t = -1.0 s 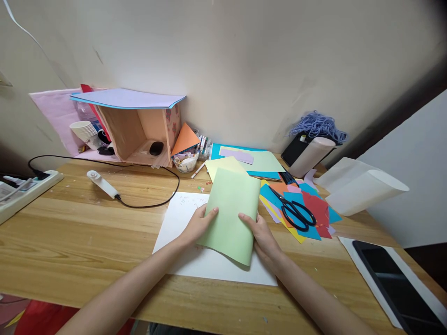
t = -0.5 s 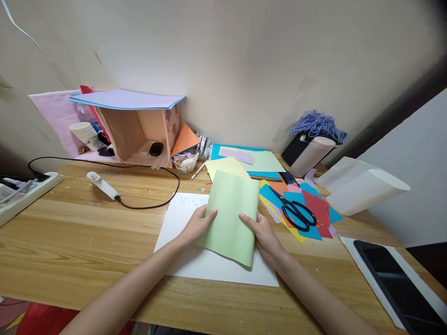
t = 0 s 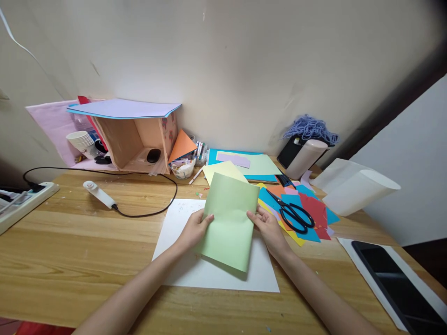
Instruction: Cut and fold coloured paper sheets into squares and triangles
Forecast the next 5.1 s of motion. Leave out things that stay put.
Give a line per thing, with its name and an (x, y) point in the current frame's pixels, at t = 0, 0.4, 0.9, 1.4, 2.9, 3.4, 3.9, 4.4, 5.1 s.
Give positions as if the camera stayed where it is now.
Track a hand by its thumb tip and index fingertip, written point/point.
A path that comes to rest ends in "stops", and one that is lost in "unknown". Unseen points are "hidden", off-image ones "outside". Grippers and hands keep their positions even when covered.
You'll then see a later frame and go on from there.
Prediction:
light green paper sheet: (229, 221) (230, 223) (234, 212) (237, 191) (239, 193) (241, 199) (250, 214) (227, 179) (219, 190)
left hand: (216, 214)/(218, 217) (213, 214)/(217, 218) (213, 207)/(220, 206) (234, 149)/(237, 155) (225, 152)/(226, 148) (244, 160)/(250, 148) (231, 159)/(239, 146) (199, 139)/(202, 137) (188, 146)/(194, 145)
right hand: (249, 212)/(244, 203) (254, 208)/(250, 204) (264, 194)/(275, 176) (274, 156)/(275, 161) (270, 172)/(264, 169) (274, 170)/(271, 168) (253, 238)/(241, 209) (267, 173)/(251, 175) (250, 191)/(244, 194)

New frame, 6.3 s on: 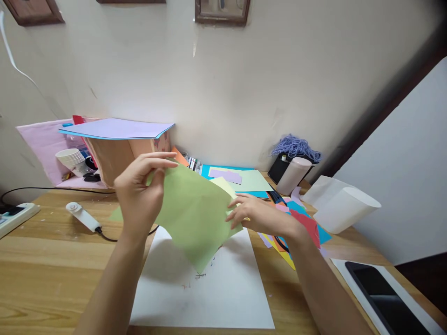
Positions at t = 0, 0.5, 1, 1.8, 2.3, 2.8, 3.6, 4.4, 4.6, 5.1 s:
light green paper sheet: (196, 214) (210, 215) (219, 216) (227, 218) (236, 214) (236, 215) (236, 218) (235, 220) stops
left hand: (166, 167)/(179, 167) (215, 185)/(213, 177) (230, 191)/(223, 179) (231, 195)/(233, 192) (229, 200)/(226, 211) (228, 198)/(219, 212) (228, 199)/(218, 213) (230, 200)/(217, 214) (230, 200)/(217, 215) (230, 201)/(214, 213)
right hand: (243, 220)/(234, 234) (221, 204)/(221, 205) (227, 198)/(234, 202) (241, 188)/(240, 191) (249, 182)/(249, 184) (250, 181)/(251, 185) (249, 181)/(251, 175) (250, 180)/(247, 183) stops

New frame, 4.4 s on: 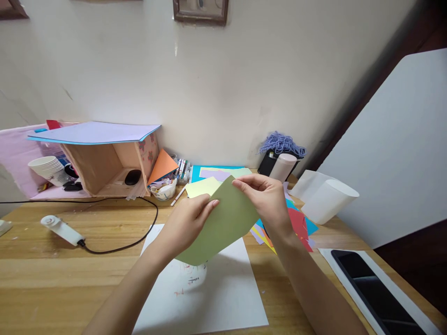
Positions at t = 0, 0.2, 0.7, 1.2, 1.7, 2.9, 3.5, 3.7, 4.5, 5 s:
light green paper sheet: (222, 221) (222, 222) (221, 225) (220, 231) (220, 232) (222, 230) (222, 230) (222, 233) (213, 214) (211, 212)
left hand: (217, 201)/(205, 217) (217, 201)/(205, 218) (218, 203)/(201, 216) (216, 202)/(201, 215) (217, 201)/(204, 216) (218, 201)/(205, 216) (219, 201)/(205, 215) (220, 201)/(205, 214) (191, 180)/(188, 195) (190, 181)/(183, 196)
right hand: (235, 180)/(234, 183) (236, 180)/(234, 183) (236, 179)/(234, 183) (234, 183)/(235, 188) (235, 183)/(237, 188) (236, 182)/(239, 187) (235, 184)/(237, 189) (232, 185)/(235, 191) (234, 181)/(229, 174) (238, 174)/(231, 173)

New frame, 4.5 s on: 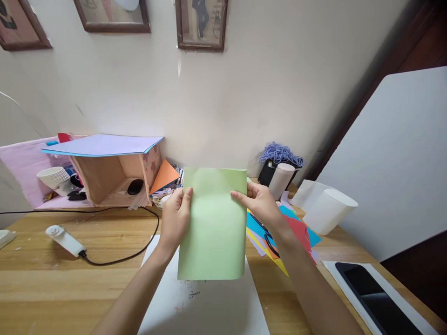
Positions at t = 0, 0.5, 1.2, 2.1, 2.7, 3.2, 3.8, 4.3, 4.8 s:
light green paper sheet: (213, 224) (211, 223) (214, 226) (212, 208) (204, 203) (211, 194) (205, 188) (202, 189) (197, 189)
left hand: (192, 190)/(190, 206) (191, 191)/(185, 206) (197, 193)/(192, 207) (197, 191)/(202, 192) (190, 188)/(193, 190) (200, 195)/(202, 196) (194, 192)/(197, 192) (191, 191)/(193, 191) (187, 191)/(189, 193)
right hand: (233, 192)/(228, 185) (237, 185)/(230, 184) (251, 177)/(239, 182) (231, 189)/(224, 185) (222, 202)/(218, 209) (230, 194)/(228, 203) (226, 202)/(227, 213) (223, 214)/(221, 220) (221, 217)/(220, 227)

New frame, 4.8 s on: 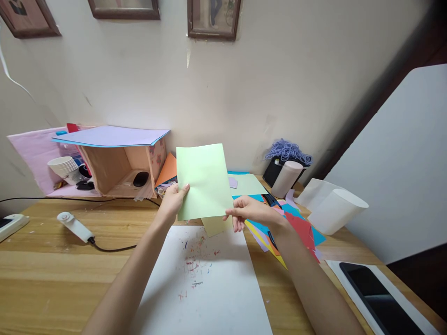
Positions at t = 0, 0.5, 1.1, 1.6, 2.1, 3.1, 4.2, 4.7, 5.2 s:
light green paper sheet: (203, 182) (211, 190) (229, 168) (221, 169) (223, 163) (210, 172) (221, 201) (216, 200) (233, 198)
left hand: (193, 184)/(195, 186) (199, 188)/(199, 193) (221, 202)/(217, 203) (212, 199)/(210, 203) (217, 198)/(215, 203) (200, 201)/(195, 205) unknown
right hand: (227, 211)/(225, 221) (225, 210)/(228, 217) (221, 191)/(225, 213) (257, 172)/(255, 182) (217, 202)/(214, 202) (253, 185)/(251, 188) (232, 200)/(233, 200) (232, 199)/(230, 198) (252, 203)/(249, 201)

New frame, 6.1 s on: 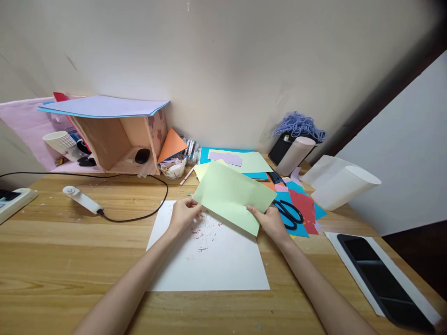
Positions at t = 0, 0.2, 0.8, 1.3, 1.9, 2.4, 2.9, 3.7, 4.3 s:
light green paper sheet: (233, 196) (236, 197) (239, 196) (249, 200) (250, 199) (245, 195) (225, 187) (226, 229) (228, 209)
left hand: (200, 207)/(201, 210) (196, 205)/(197, 208) (216, 213)/(212, 218) (227, 222)/(225, 216) (230, 225)/(226, 222) (227, 220)/(222, 220) (209, 208)/(204, 208) (201, 202)/(198, 194) (231, 244)/(231, 232)
right hand: (248, 207)/(248, 202) (250, 207)/(249, 202) (280, 193)/(256, 191) (231, 227)/(227, 217) (232, 223)/(227, 226) (234, 222)/(231, 228) (251, 210)/(252, 213) (255, 232)/(254, 231) (248, 218)/(250, 223)

